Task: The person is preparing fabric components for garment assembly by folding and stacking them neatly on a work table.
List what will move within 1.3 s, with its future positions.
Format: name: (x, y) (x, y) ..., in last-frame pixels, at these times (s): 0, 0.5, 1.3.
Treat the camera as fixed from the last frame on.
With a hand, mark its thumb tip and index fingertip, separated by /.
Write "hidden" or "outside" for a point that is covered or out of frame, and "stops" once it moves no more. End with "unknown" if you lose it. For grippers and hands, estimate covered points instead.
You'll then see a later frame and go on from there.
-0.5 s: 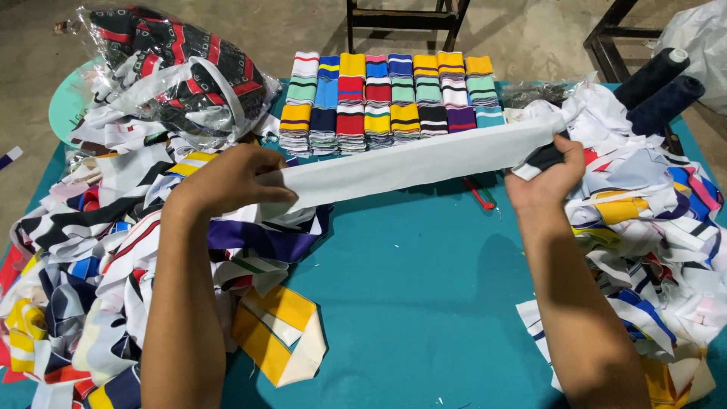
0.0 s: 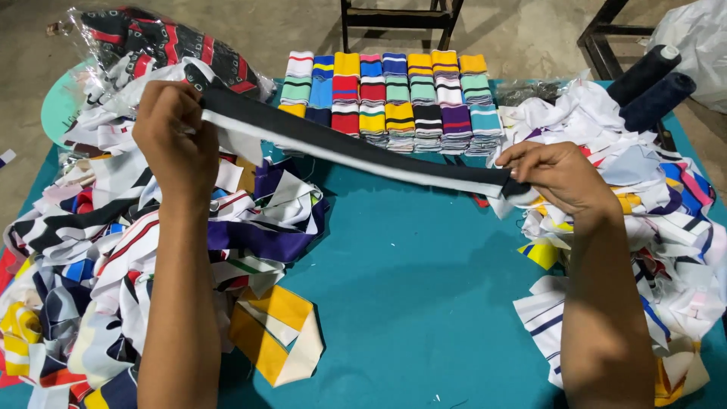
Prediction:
black and white fabric strip: (346, 151) (335, 158) (379, 220)
left hand: (191, 132)/(189, 130) (195, 93)/(211, 103) (295, 196)/(278, 178)
right hand: (513, 177)/(518, 181) (496, 187)/(485, 184) (452, 189)/(445, 185)

